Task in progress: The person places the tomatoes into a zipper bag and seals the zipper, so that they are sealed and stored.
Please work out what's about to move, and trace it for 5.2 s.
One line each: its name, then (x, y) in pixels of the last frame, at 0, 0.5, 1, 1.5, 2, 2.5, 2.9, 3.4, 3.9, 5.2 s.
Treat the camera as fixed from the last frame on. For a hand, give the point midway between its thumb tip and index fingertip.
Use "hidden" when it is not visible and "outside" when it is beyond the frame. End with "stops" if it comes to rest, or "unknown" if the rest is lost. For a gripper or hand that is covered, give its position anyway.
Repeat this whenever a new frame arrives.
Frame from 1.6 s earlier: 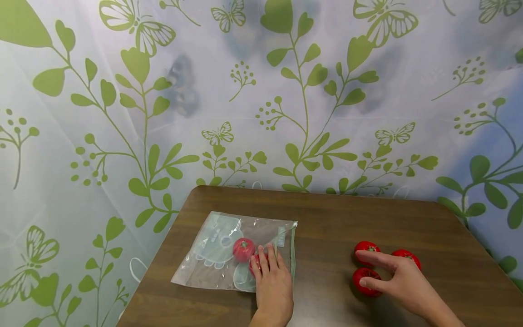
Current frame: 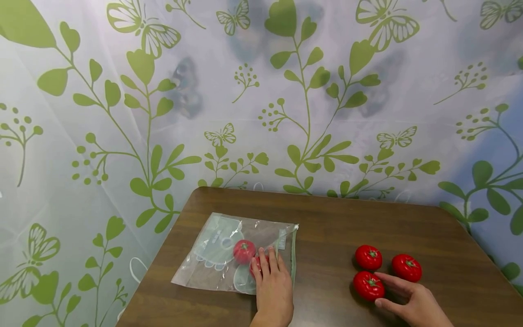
red tomato: (369, 285) (370, 286) (349, 273) (320, 265) (297, 266) (291, 270) (288, 270) (287, 271) (272, 270) (264, 268)
right hand: (381, 290) (383, 289) (360, 275) (331, 266) (307, 266) (297, 271) (292, 273) (293, 273) (289, 272) (331, 268)

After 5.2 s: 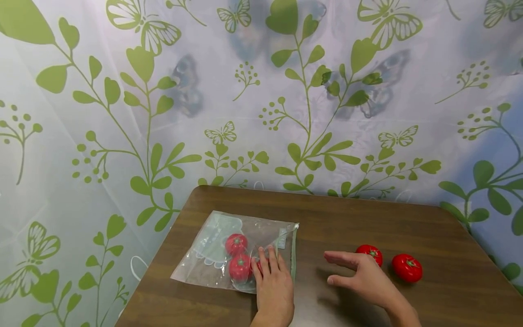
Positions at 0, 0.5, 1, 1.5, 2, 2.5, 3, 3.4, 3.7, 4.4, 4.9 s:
red tomato: (407, 267) (407, 267) (407, 267) (407, 267) (407, 267) (407, 264) (407, 265) (407, 269) (403, 268) (371, 267) (338, 265)
right hand: (331, 268) (368, 276) (412, 283) (432, 275) (425, 268) (419, 265) (419, 267) (418, 270) (414, 269) (381, 268) (346, 266)

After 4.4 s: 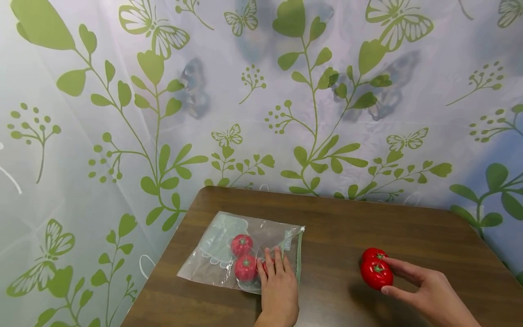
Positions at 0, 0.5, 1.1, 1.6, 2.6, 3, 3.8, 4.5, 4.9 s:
red tomato: (377, 273) (342, 270) (312, 270) (301, 275) (299, 276) (297, 276) (289, 273) (283, 269) (278, 269)
right hand: (388, 275) (352, 271) (320, 272) (307, 276) (305, 277) (302, 277) (293, 276) (292, 275) (289, 272)

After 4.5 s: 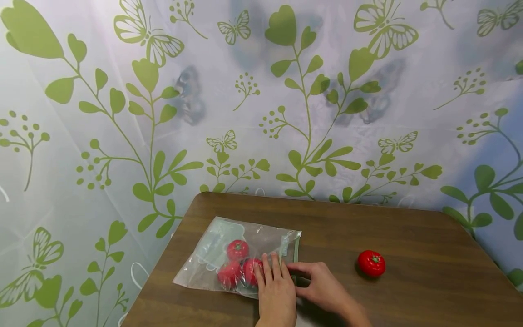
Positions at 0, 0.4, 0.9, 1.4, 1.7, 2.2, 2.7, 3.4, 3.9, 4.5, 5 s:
right hand: (288, 279) (285, 276) (286, 275) (309, 278) (327, 276) (354, 282) (390, 287) (402, 278) (390, 269) (382, 265) (380, 265)

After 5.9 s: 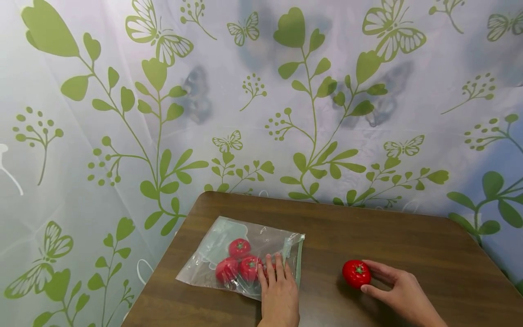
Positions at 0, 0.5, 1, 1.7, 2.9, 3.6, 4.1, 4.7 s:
red tomato: (356, 273) (335, 276) (311, 277) (301, 279) (303, 276) (294, 265) (289, 261) (283, 257)
right hand: (367, 277) (344, 278) (319, 279) (308, 280) (307, 278) (299, 267) (295, 262) (292, 259)

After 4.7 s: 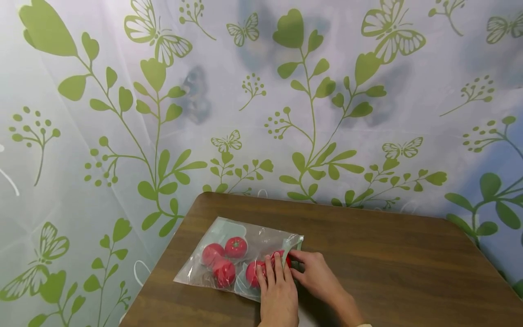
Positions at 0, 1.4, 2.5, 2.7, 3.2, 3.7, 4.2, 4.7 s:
red tomato: (257, 273) (257, 273) (257, 273) (257, 273) (257, 273) (257, 273) (254, 284) (253, 284)
red tomato: (279, 262) (264, 261) stops
red tomato: (213, 255) (213, 255) (213, 255) (213, 255) (213, 255) (213, 255) (224, 257) (223, 257)
left hand: (292, 286) (303, 281) (282, 240) (284, 232) (292, 229) (294, 235) (293, 239) (291, 239)
right hand: (289, 263) (296, 264) (320, 292) (315, 305) (300, 320) (282, 326) (268, 313) (267, 317)

